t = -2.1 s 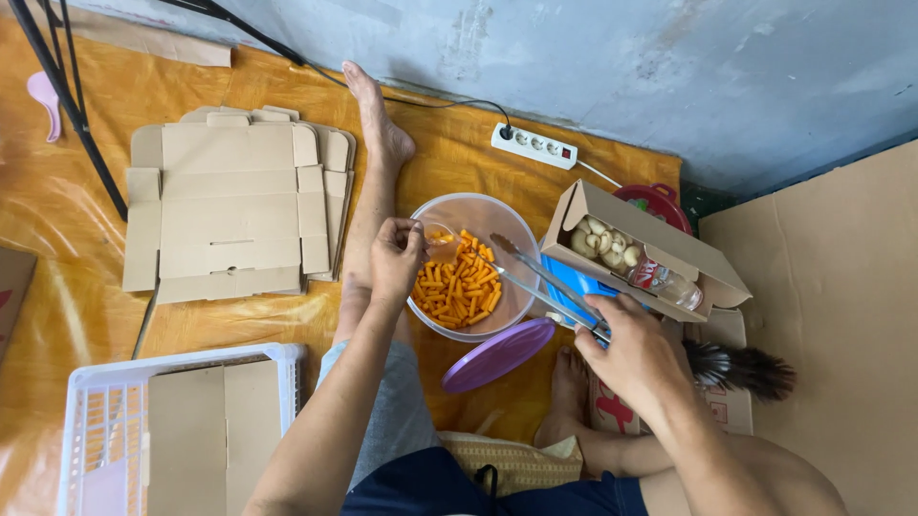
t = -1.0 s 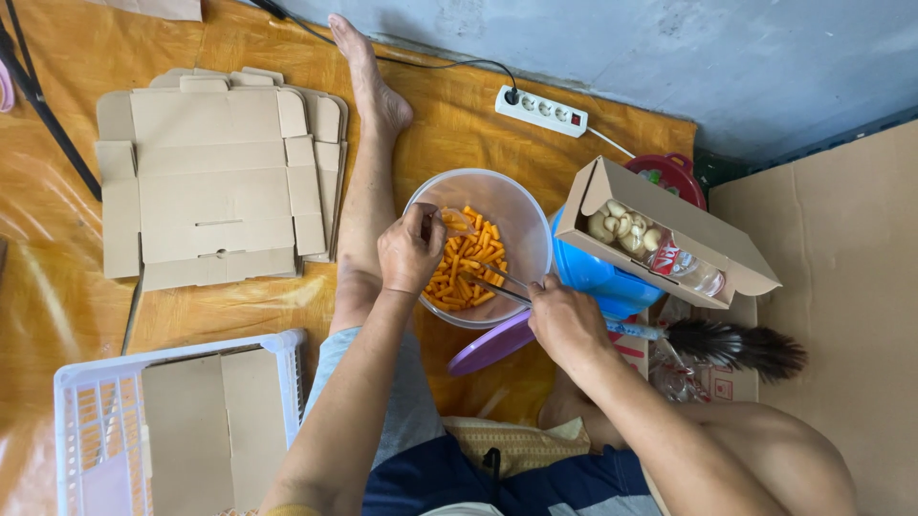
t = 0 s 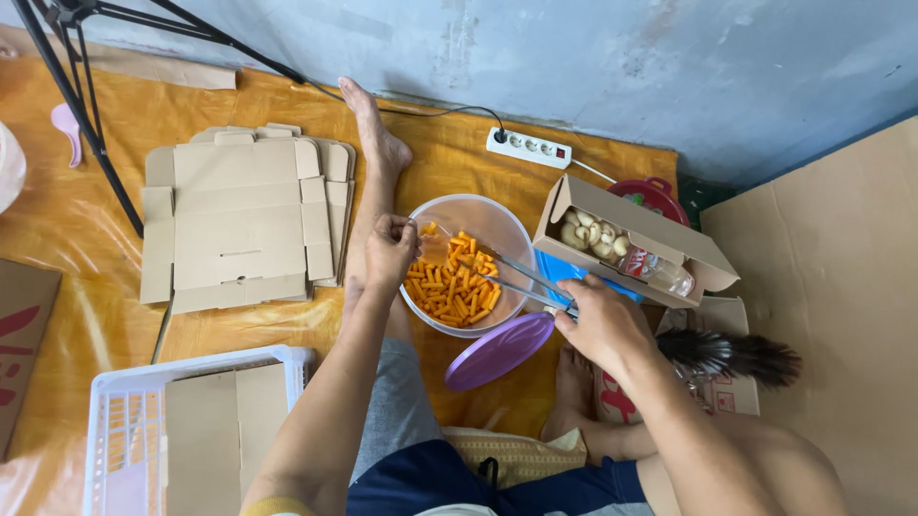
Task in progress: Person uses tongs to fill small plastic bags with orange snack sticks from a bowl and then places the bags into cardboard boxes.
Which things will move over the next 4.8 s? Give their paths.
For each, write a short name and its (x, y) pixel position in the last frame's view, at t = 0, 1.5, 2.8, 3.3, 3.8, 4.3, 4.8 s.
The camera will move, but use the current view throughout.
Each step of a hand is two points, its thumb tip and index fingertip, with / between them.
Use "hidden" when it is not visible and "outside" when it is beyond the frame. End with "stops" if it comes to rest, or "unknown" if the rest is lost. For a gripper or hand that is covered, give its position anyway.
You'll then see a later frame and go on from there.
metal tongs: (525, 281) (512, 273) (512, 256) (506, 268) (550, 180) (573, 90) (727, 62)
small clear plastic bag of orange snack sticks: (433, 241) (434, 239) (433, 235) (436, 239) (443, 237) (540, 226) (669, 245)
left hand: (411, 224)/(411, 225) (414, 226)/(416, 225) (415, 224)/(418, 223) (421, 222)/(425, 221) (424, 215)/(426, 215) (502, 184)/(503, 187) (539, 208)/(527, 218)
right hand: (559, 314)/(559, 286) (541, 297)/(544, 279) (549, 305)/(553, 273) (548, 311)/(544, 280) (594, 255)/(609, 216) (585, 253)/(610, 228) (710, 226)/(727, 230)

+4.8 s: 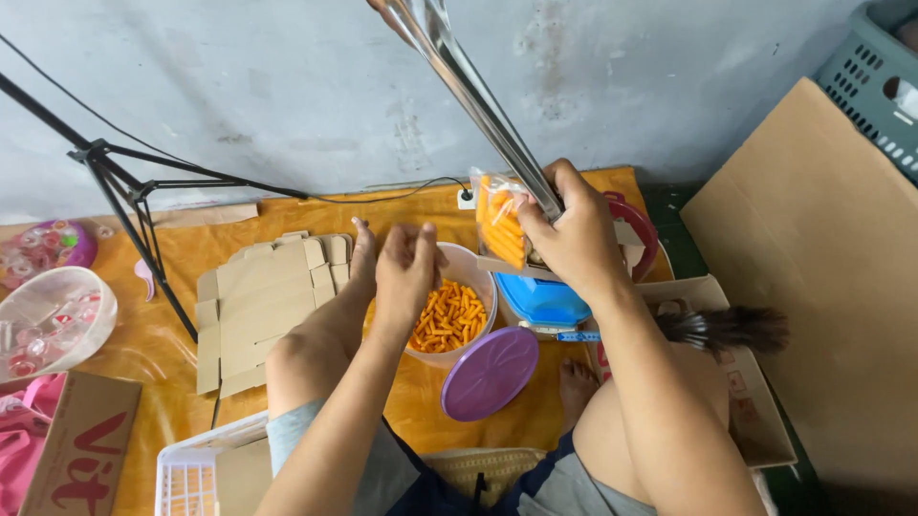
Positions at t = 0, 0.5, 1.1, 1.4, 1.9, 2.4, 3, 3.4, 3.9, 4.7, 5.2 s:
metal tongs: (473, 97) (523, 107) (518, 119) (549, 110) (511, 105) (513, 24) (512, 61) (477, 47) (488, 110) (531, 65) (564, 46)
small clear plastic bag of orange snack sticks: (501, 221) (530, 211) (510, 211) (528, 211) (498, 215) (467, 200) (468, 210) (462, 210) (467, 237) (454, 217) (461, 215)
round purple lid: (489, 373) (493, 376) (429, 306) (434, 302) (436, 297) (414, 282) stops
left hand: (428, 226)/(432, 237) (457, 381)/(449, 384) (370, 300)/(367, 297) (374, 291)/(369, 302) (401, 251)/(381, 259) (427, 164)/(440, 163) (454, 188)/(454, 193) (451, 186)/(454, 189) (465, 195)/(470, 198) (435, 174)/(436, 181) (437, 178)/(438, 184)
right hand: (522, 200)/(535, 199) (547, 188)/(560, 187) (539, 193)/(552, 196) (556, 197)/(571, 202) (518, 202)/(535, 206) (497, 161)/(519, 163) (495, 182)/(511, 189) (476, 177)/(492, 180) (486, 219)/(497, 206) (493, 194)/(518, 198) (497, 183)/(519, 189)

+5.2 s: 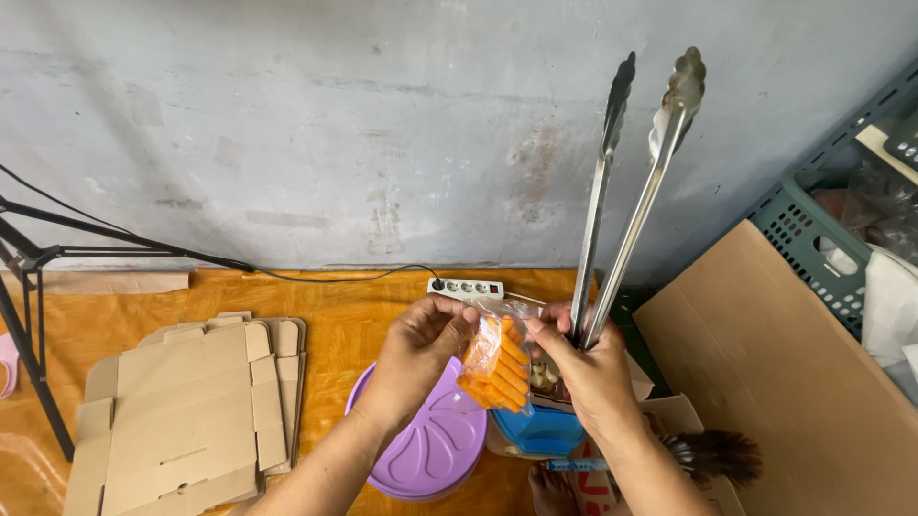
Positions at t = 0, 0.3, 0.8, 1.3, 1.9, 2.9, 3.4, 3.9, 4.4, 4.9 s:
metal tongs: (621, 204) (614, 203) (639, 197) (626, 198) (590, 206) (517, 291) (518, 275) (543, 240) stops
small clear plastic bag of orange snack sticks: (496, 358) (490, 357) (495, 361) (493, 359) (485, 365) (496, 392) (511, 403) (530, 358) (500, 357) (512, 355)
folded cardboard snack box: (549, 381) (549, 381) (549, 381) (549, 381) (549, 381) (553, 367) (563, 366) (577, 358) (581, 353) (579, 351)
left hand: (473, 314)/(471, 321) (471, 313)/(471, 320) (470, 313)/(470, 322) (480, 321)/(480, 316) (477, 323)/(475, 327) (484, 387)/(482, 391) (501, 400)/(499, 401) (514, 370)/(513, 370) (524, 398)/(532, 392) (547, 413)/(533, 399)
right hand: (536, 325)/(563, 336) (533, 327)/(562, 337) (537, 324)/(565, 339) (530, 330)/(560, 342) (527, 336)/(556, 348) (547, 376)/(563, 354) (555, 353)/(570, 347) (558, 320)/(581, 325) stops

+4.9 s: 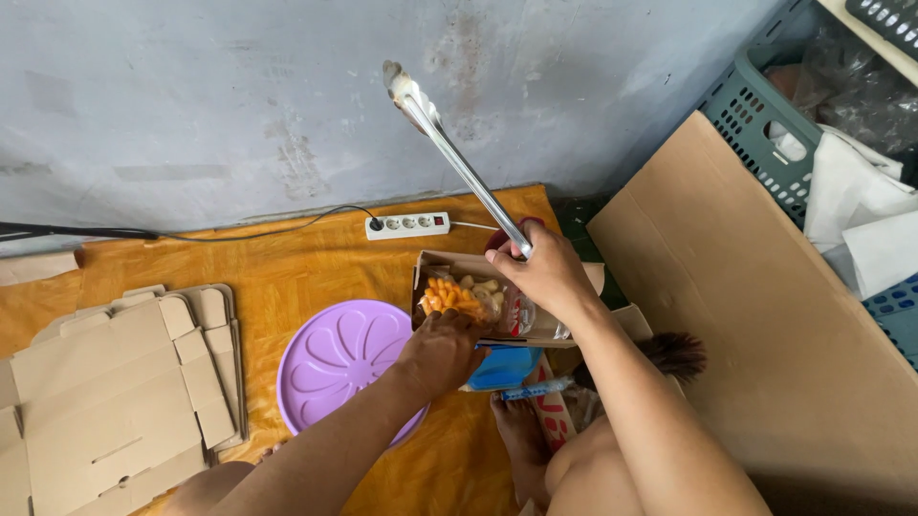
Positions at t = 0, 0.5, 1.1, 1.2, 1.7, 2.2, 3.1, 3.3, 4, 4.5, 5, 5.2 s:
metal tongs: (459, 163) (457, 170) (478, 199) (494, 200) (568, 242) (550, 234) (384, 275) (382, 277) (379, 282) (377, 287) stops
small clear plastic bag of orange snack sticks: (450, 298) (439, 292) (463, 316) (467, 321) (467, 321) hidden hidden hidden hidden hidden hidden hidden
folded cardboard snack box: (505, 300) (504, 301) (496, 305) (500, 307) (497, 304) (493, 299) (355, 347) (350, 347) stops
left hand: (493, 353)/(478, 339) (484, 336)/(477, 319) (478, 325)/(465, 327) (465, 313)/(454, 295) (448, 317)/(417, 275) (442, 307)/(413, 278) (304, 374)/(277, 368) (330, 366)/(288, 309) (358, 389)/(351, 331) (357, 390)/(361, 338) stops
right hand: (489, 260)/(515, 262) (490, 267)/(515, 268) (509, 285)/(528, 284) (521, 285)/(542, 283) (571, 294)/(595, 294) (561, 303)/(578, 297) (416, 335)/(437, 331) (411, 339)/(435, 333) stops

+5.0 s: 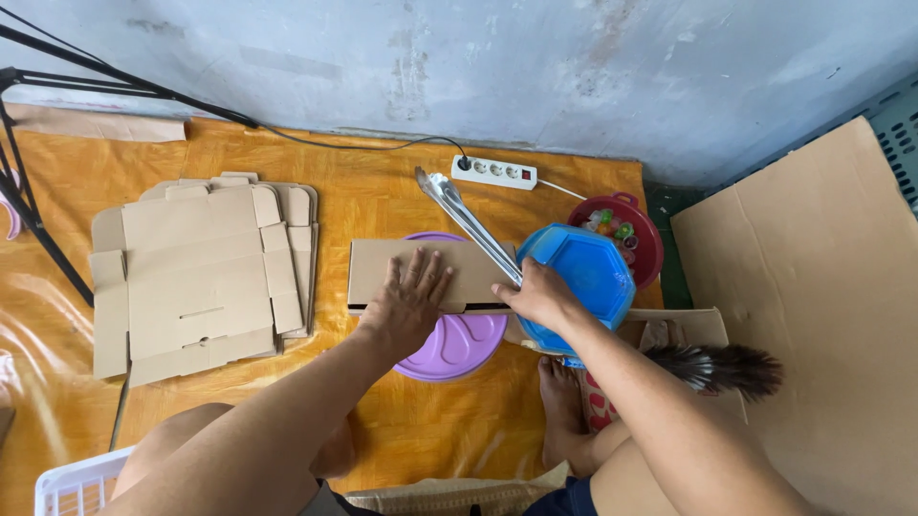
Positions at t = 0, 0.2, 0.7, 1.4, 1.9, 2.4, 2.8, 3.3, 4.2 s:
metal tongs: (470, 226) (469, 228) (460, 238) (458, 238) (457, 239) (455, 237) (454, 236) (455, 236) (489, 175)
folded cardboard snack box: (433, 275) (432, 275) (432, 276) (433, 275) (434, 274) (434, 274) (433, 274) (433, 274) (438, 207)
left hand: (436, 317)/(449, 273) (435, 318)/(449, 273) (431, 318)/(438, 293) (414, 310)/(428, 271) (417, 308)/(430, 276) (416, 307)/(439, 288) (426, 312)/(429, 293) (428, 313)/(428, 304) (402, 210)/(342, 189)
right hand: (498, 289)/(521, 284) (497, 290)/(520, 286) (467, 296)/(511, 283) (465, 300)/(513, 285) (467, 298)/(514, 284) (455, 304)/(510, 285) (455, 303)/(510, 286) (454, 302)/(509, 287) (467, 255)/(515, 260)

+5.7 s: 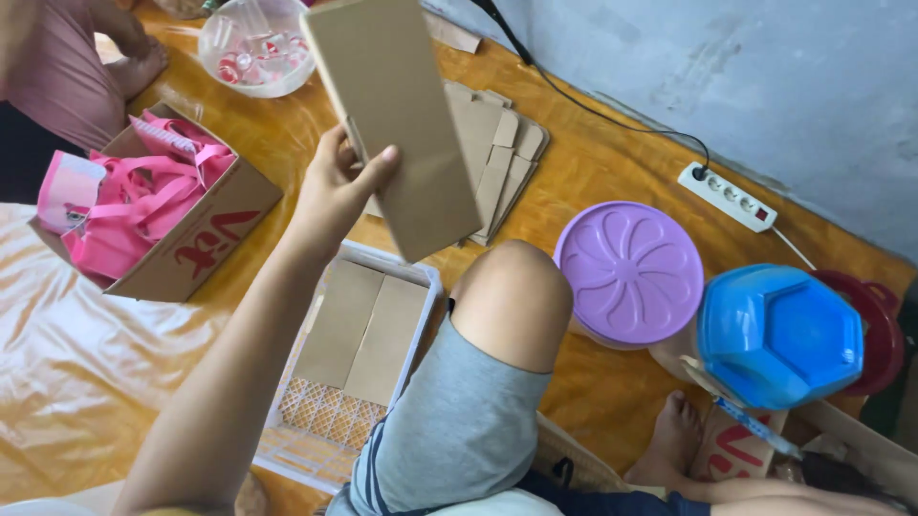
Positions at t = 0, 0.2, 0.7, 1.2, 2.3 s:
folded cardboard snack box: (393, 122) (328, 241) (370, 348) (389, 353) hidden
left hand: (390, 154)/(367, 123) (318, 254)/(309, 219) (365, 346)/(356, 336) (379, 343)/(361, 334) (419, 221)/(407, 236)
right hand: (888, 360)/(875, 349) (764, 409)/(757, 397) (684, 412)/(678, 397) (693, 385)/(682, 390) (654, 315)/(676, 313)

